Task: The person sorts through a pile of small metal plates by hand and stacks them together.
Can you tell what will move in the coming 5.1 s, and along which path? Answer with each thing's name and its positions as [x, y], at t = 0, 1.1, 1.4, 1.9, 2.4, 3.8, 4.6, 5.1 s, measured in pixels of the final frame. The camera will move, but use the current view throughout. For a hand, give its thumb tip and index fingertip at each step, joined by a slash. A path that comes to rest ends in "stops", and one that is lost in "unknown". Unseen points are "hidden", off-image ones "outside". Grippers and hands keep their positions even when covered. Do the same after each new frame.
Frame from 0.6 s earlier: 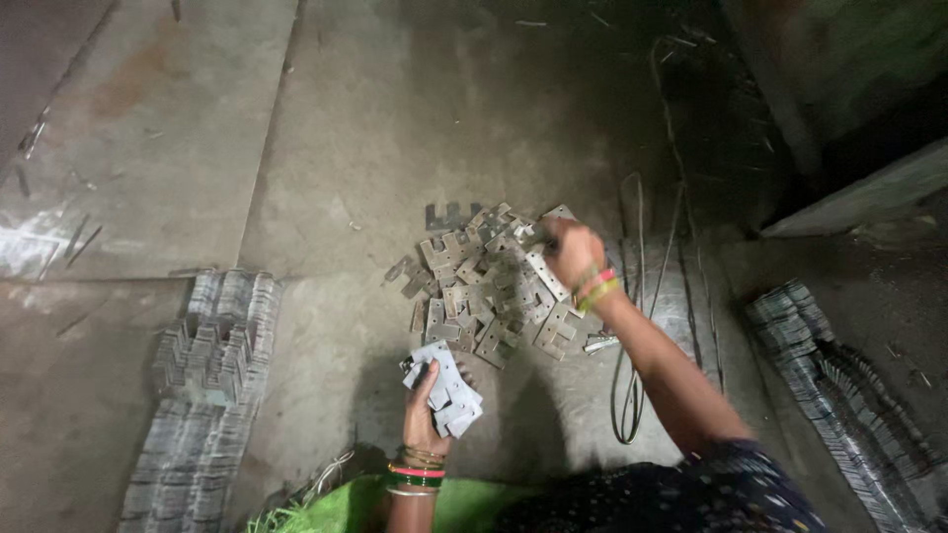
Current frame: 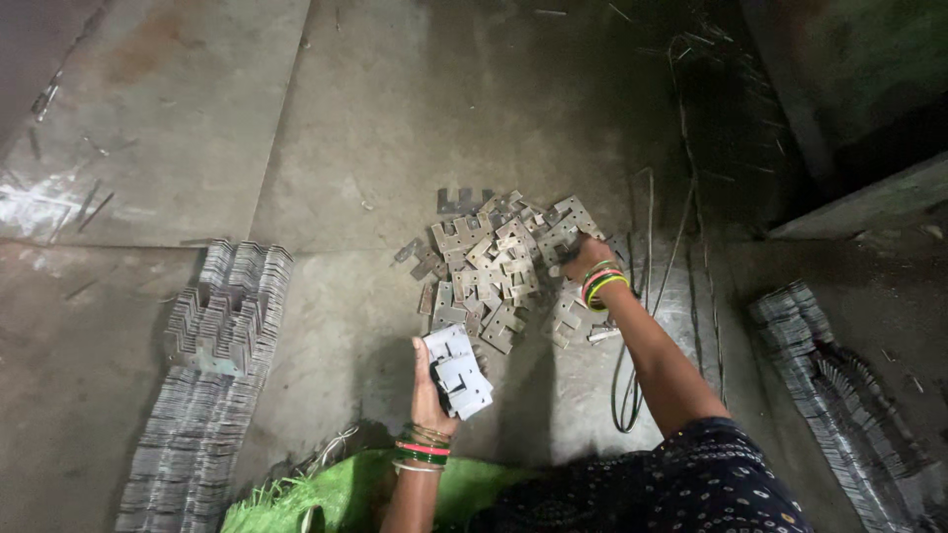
notched metal hinge plate: hidden hidden [498, 267] [477, 298] hidden hidden hidden hidden
left hand: [414, 342]/[459, 336] [435, 341]/[461, 334] [434, 346]/[451, 333] [433, 342]/[448, 331] [431, 345]/[451, 334] [456, 354]/[458, 341] [461, 349]/[478, 341] [460, 347]/[468, 340]
right hand: [559, 271]/[579, 247] [534, 251]/[535, 233] [494, 289]/[489, 265] [504, 293]/[502, 258] [538, 288]/[551, 285] [603, 276]/[614, 278] [539, 314]/[519, 307] [576, 317]/[551, 305]

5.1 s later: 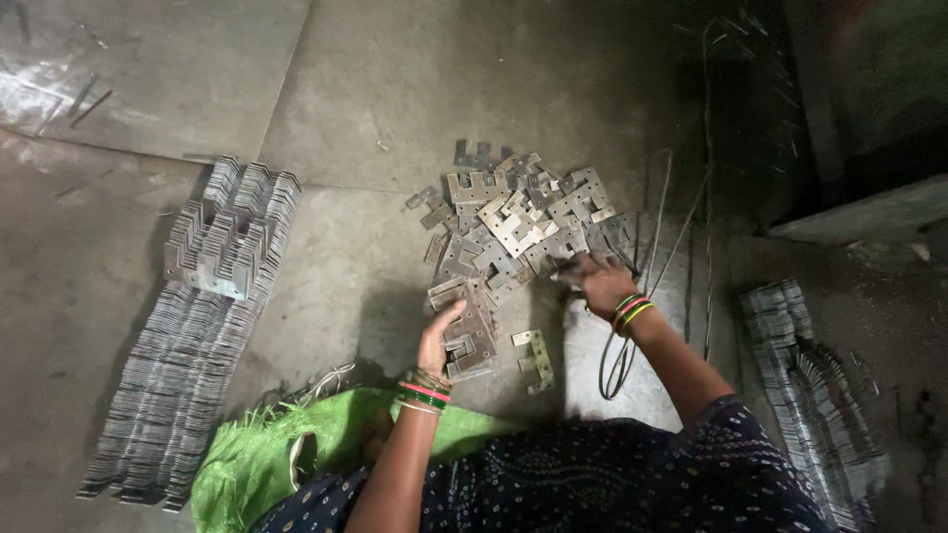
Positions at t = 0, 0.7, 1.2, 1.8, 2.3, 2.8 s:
stack of notched metal plates: [465, 326] [467, 331] [454, 323] [445, 318] [451, 324] [456, 322]
rusty notched metal plate: hidden [557, 241] [496, 294] hidden hidden hidden
left hand: [459, 305]/[467, 299] [452, 305]/[468, 301] [432, 298]/[452, 292] [433, 302]/[447, 293] [419, 297]/[446, 292] [419, 301]/[449, 291]
right hand: [578, 292]/[554, 277] [572, 265]/[547, 242] [539, 281]/[528, 262] [508, 249]/[499, 234] [490, 272]/[517, 250] [514, 254]/[523, 232]

